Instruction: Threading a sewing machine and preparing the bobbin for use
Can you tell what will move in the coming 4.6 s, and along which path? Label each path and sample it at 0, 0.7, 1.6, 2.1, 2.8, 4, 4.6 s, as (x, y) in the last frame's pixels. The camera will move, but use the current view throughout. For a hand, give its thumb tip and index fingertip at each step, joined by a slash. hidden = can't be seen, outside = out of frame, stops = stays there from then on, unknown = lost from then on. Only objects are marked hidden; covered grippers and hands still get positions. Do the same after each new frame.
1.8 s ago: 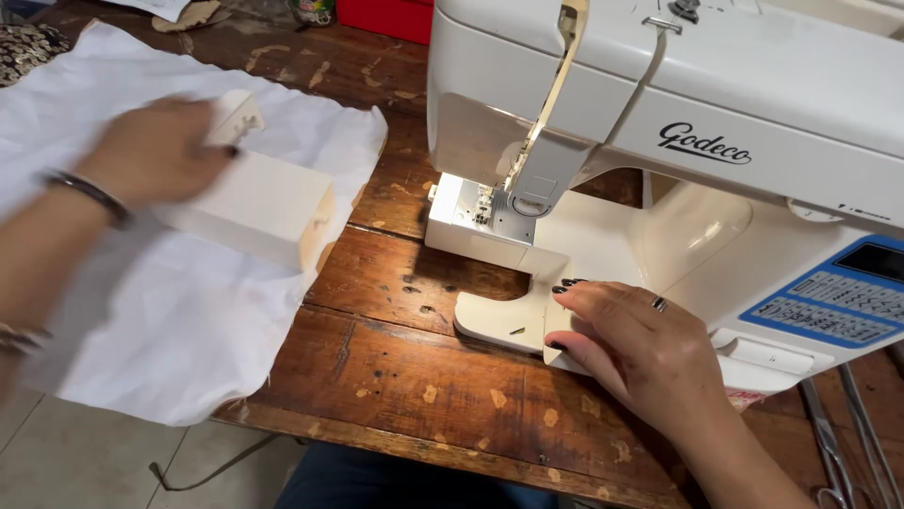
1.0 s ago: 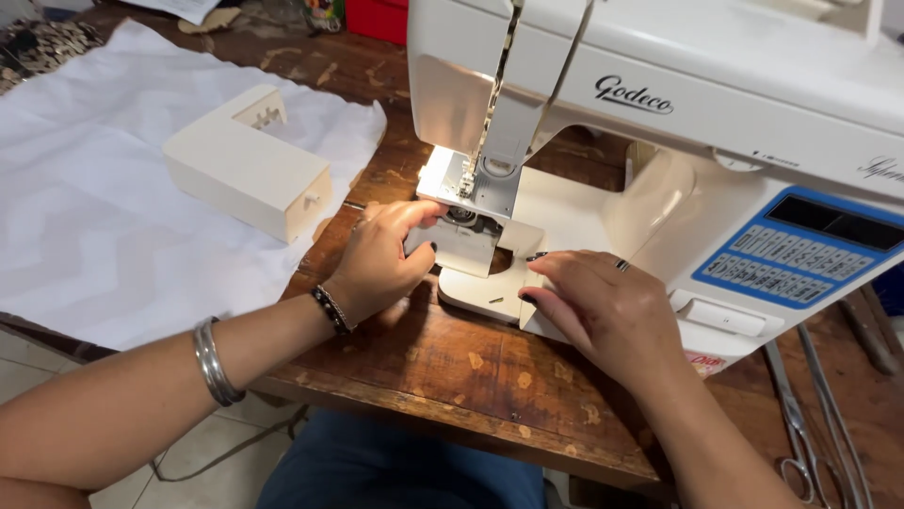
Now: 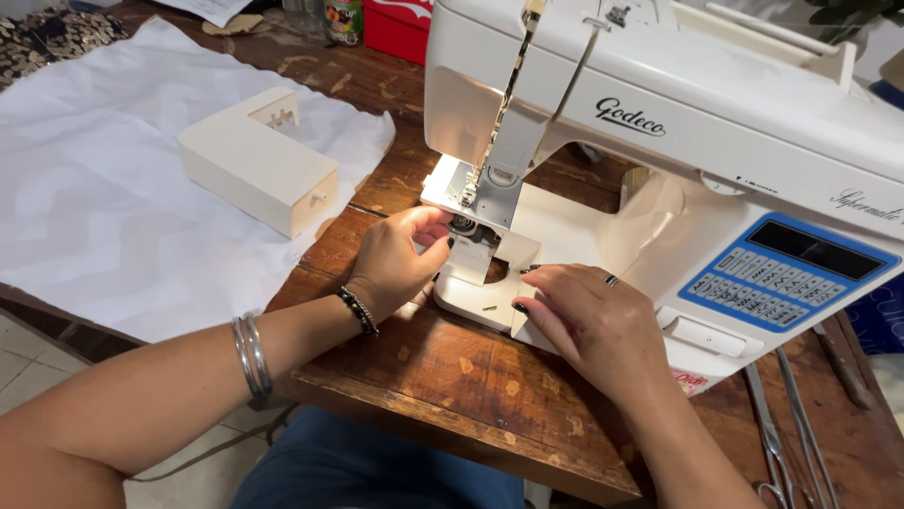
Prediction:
metal bobbin case: (460, 225) (439, 240) hidden hidden (359, 267) stops
small metal bobbin: hidden hidden (416, 329) (455, 288) (484, 299) (430, 196) (428, 188)
left hand: (447, 245)/(448, 221) (439, 260)/(427, 276) (354, 285)/(324, 286) (489, 195)/(475, 187) (408, 375)/(385, 378) (419, 211)/(436, 187) (419, 198)/(436, 175)
right hand: (521, 299)/(525, 284) (519, 300)/(525, 285) (413, 361)/(416, 303) (447, 297)/(455, 280) (480, 310)/(488, 283) (485, 181)/(507, 190) (485, 172)/(494, 188)

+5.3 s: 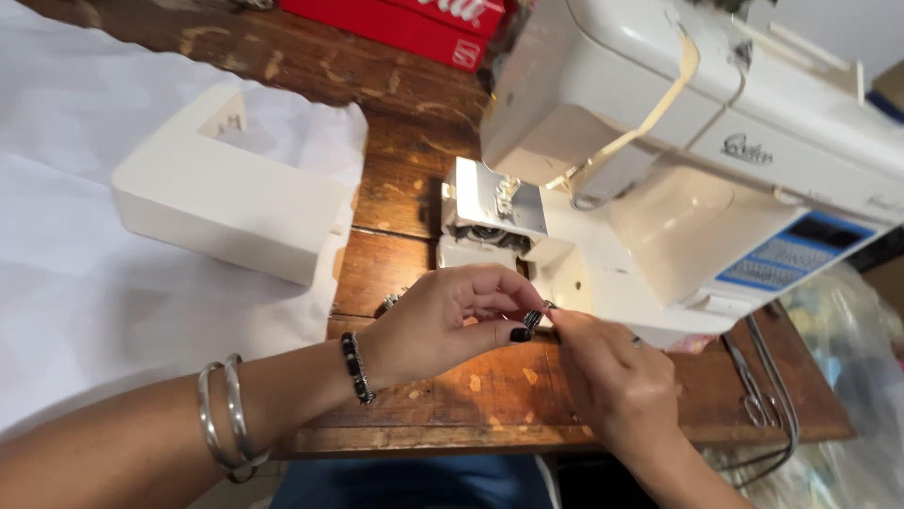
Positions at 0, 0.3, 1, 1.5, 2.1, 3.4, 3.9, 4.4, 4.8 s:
small metal bobbin: (533, 320) (540, 326) (540, 318) (529, 306) (532, 316) (542, 314) (633, 451) (886, 251) outside
left hand: (526, 329)/(540, 307) (530, 339)/(542, 311) (530, 337)/(538, 305) (525, 325)/(496, 295) (523, 330)/(514, 302) (546, 333)/(515, 299) (653, 478)/(663, 352) outside outside
right hand: (565, 331)/(553, 311) (542, 344)/(546, 347) (559, 304)/(562, 300) (543, 335)/(551, 327) (550, 301)/(551, 300) (544, 332)/(559, 313) (613, 473)/(615, 435) outside outside

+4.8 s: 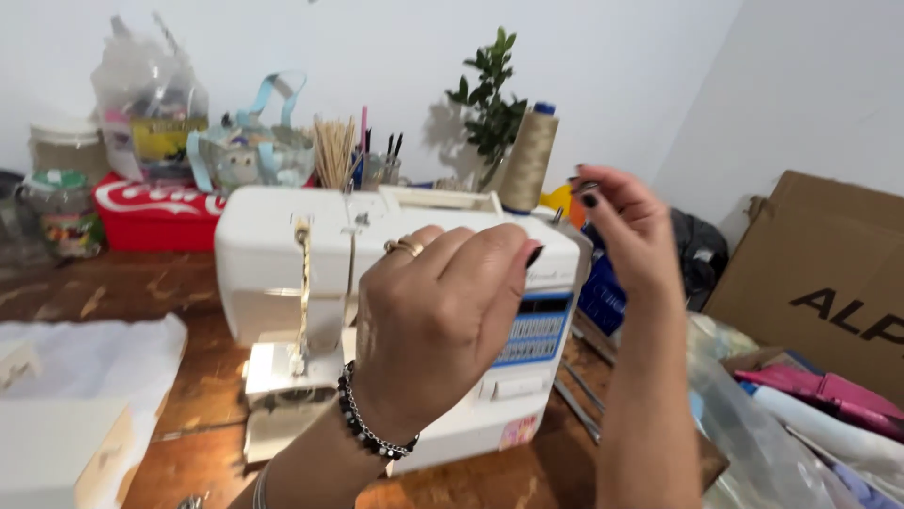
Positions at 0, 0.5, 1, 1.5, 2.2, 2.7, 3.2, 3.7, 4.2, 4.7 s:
small metal bobbin: (588, 188) (557, 208) (545, 220) (542, 208) (538, 190) (550, 216) (542, 211) stops
beige thread strand: hidden hidden hidden hidden hidden (468, 223) (504, 240) stops
left hand: (527, 249)/(518, 241) (413, 187)/(412, 207) (406, 195)/(400, 225) unknown
right hand: (592, 197)/(586, 173) (574, 208)/(560, 194) (570, 215)/(552, 218) unknown

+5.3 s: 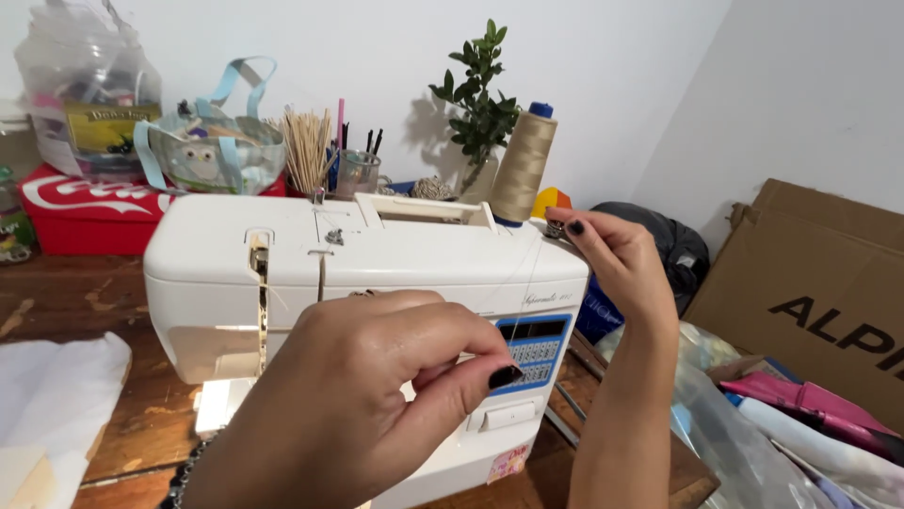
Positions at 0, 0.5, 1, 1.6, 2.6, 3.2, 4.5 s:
left hand: (496, 366)/(496, 363) (488, 348)/(486, 351) (483, 332)/(478, 347) (491, 335)/(472, 347) (519, 372)/(486, 375) (522, 395)/(513, 354) (496, 357)/(469, 355)
right hand: (570, 224)/(551, 218) (603, 217)/(567, 232) (631, 237)/(592, 224) (588, 213)/(547, 223) (595, 228)/(558, 227) (622, 227)/(572, 230) (602, 229)/(555, 226)

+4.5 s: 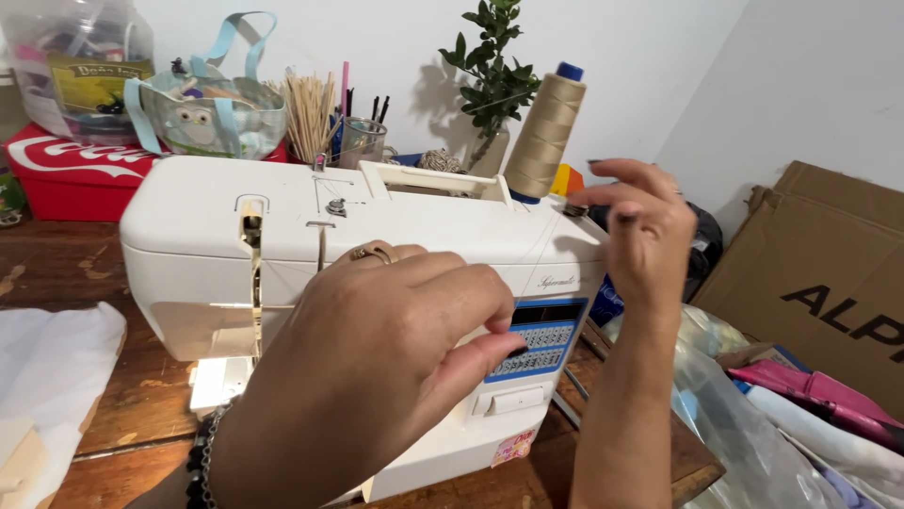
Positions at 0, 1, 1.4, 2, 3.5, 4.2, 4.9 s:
left hand: (513, 339)/(483, 336) (515, 363)/(480, 350) (525, 385)/(483, 363) (533, 399)/(486, 380) (528, 387)/(493, 362) (530, 392)/(494, 367) (531, 391)/(501, 358)

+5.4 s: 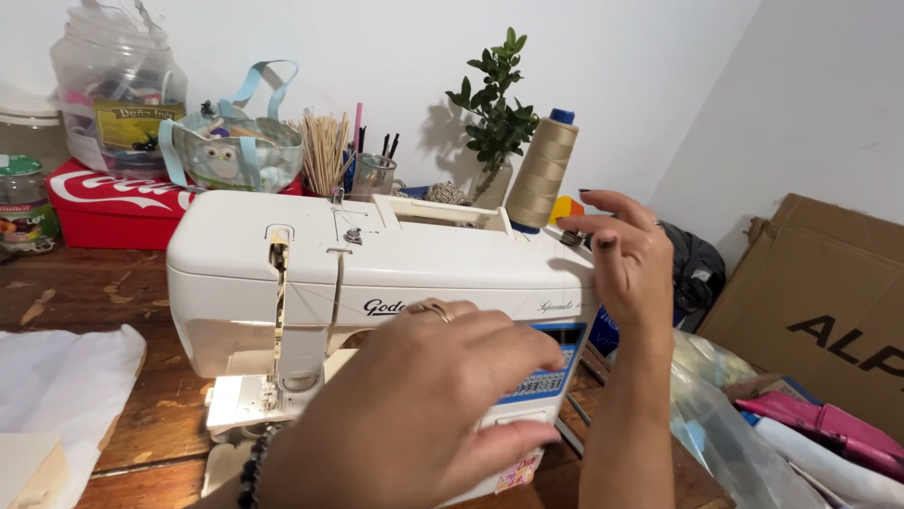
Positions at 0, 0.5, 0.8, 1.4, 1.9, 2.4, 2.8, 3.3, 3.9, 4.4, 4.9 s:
beige thread strand: (568, 304) (624, 350) (610, 341) (571, 317) (523, 288) (466, 244) (469, 242) (489, 249) hidden hidden hidden
left hand: (543, 436)/(544, 376) outside outside (502, 417)/(527, 428) (454, 314)/(481, 288) (385, 234)/(412, 204) (395, 247)/(396, 249) (407, 263)/(400, 281) (402, 244)/(394, 280) (436, 254)/(441, 201) outside
right hand: (617, 232)/(567, 225) (623, 227)/(578, 226) (630, 227)/(575, 227) (640, 231)/(582, 229) (616, 224)/(570, 225) (609, 216)/(564, 223) (628, 212)/(585, 232) (601, 206)/(584, 201) unknown

